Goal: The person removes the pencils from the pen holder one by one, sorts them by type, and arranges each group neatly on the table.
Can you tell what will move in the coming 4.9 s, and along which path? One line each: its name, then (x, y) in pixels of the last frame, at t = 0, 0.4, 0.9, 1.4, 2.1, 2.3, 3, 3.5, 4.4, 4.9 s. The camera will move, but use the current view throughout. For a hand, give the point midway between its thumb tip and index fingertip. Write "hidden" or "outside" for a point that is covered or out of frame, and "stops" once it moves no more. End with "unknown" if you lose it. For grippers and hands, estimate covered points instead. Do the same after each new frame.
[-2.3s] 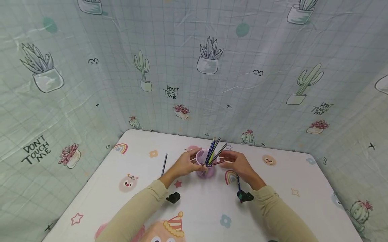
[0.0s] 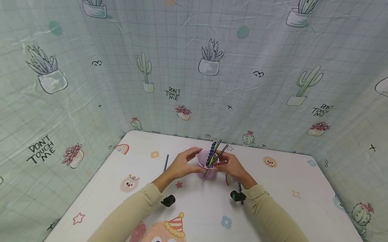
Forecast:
black pencil: hidden hidden hidden (207, 169) (207, 166) (206, 164) (203, 159) (198, 154) (187, 153) (182, 161)
left hand: (202, 160) (203, 163) (205, 166) (206, 167) (207, 163) (207, 161) (203, 150) (197, 140) (187, 136) (184, 143)

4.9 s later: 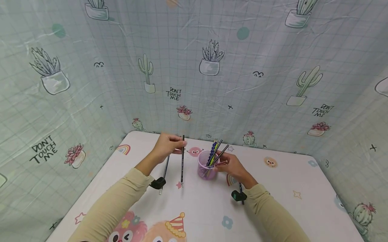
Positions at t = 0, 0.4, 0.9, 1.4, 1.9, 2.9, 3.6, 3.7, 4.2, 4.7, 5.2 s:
black pencil: (182, 161) (176, 165) (171, 170) (167, 172) (166, 173) (165, 173) (169, 172) stops
left hand: (185, 143) (180, 148) (175, 153) (172, 157) (170, 159) (169, 158) (173, 155) (174, 154) (182, 149) (190, 149) (199, 152)

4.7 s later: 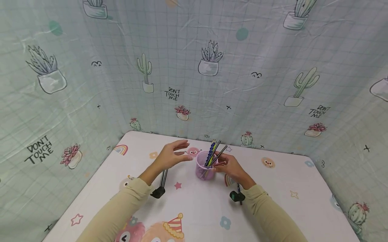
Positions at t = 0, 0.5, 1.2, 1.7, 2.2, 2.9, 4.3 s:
left hand: (189, 150) (197, 153) (202, 159) stops
right hand: (211, 161) (211, 161) (211, 161) (213, 162) (218, 161) (218, 152) (213, 149)

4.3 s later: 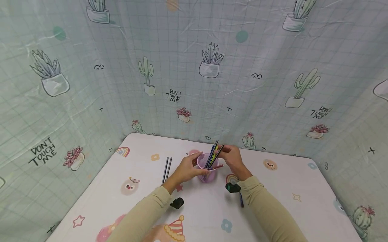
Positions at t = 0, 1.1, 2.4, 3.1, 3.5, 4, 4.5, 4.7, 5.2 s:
neon yellow pencil: (214, 158) (223, 146) (237, 135) (242, 143) (244, 149) (246, 155) (248, 161) (248, 163) (248, 168)
right hand: (214, 150) (226, 136) (241, 122) (245, 128) (245, 133) (246, 139) (246, 145) (246, 147) (246, 153)

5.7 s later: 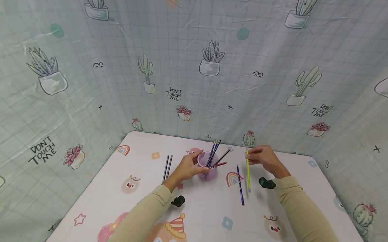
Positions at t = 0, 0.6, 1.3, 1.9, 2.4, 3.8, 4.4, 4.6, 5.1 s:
neon yellow pencil: (248, 169) (248, 173) (247, 178) (246, 181) (246, 182) stops
right hand: (245, 155) (245, 159) (243, 163) (242, 167) (241, 169) (242, 167) (242, 161) (241, 160) (239, 160)

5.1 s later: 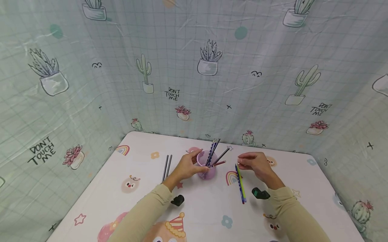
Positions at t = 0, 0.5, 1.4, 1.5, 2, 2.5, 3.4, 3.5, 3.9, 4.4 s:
right hand: (237, 159) (234, 159) (222, 161) (221, 161) (215, 161) (211, 161) stops

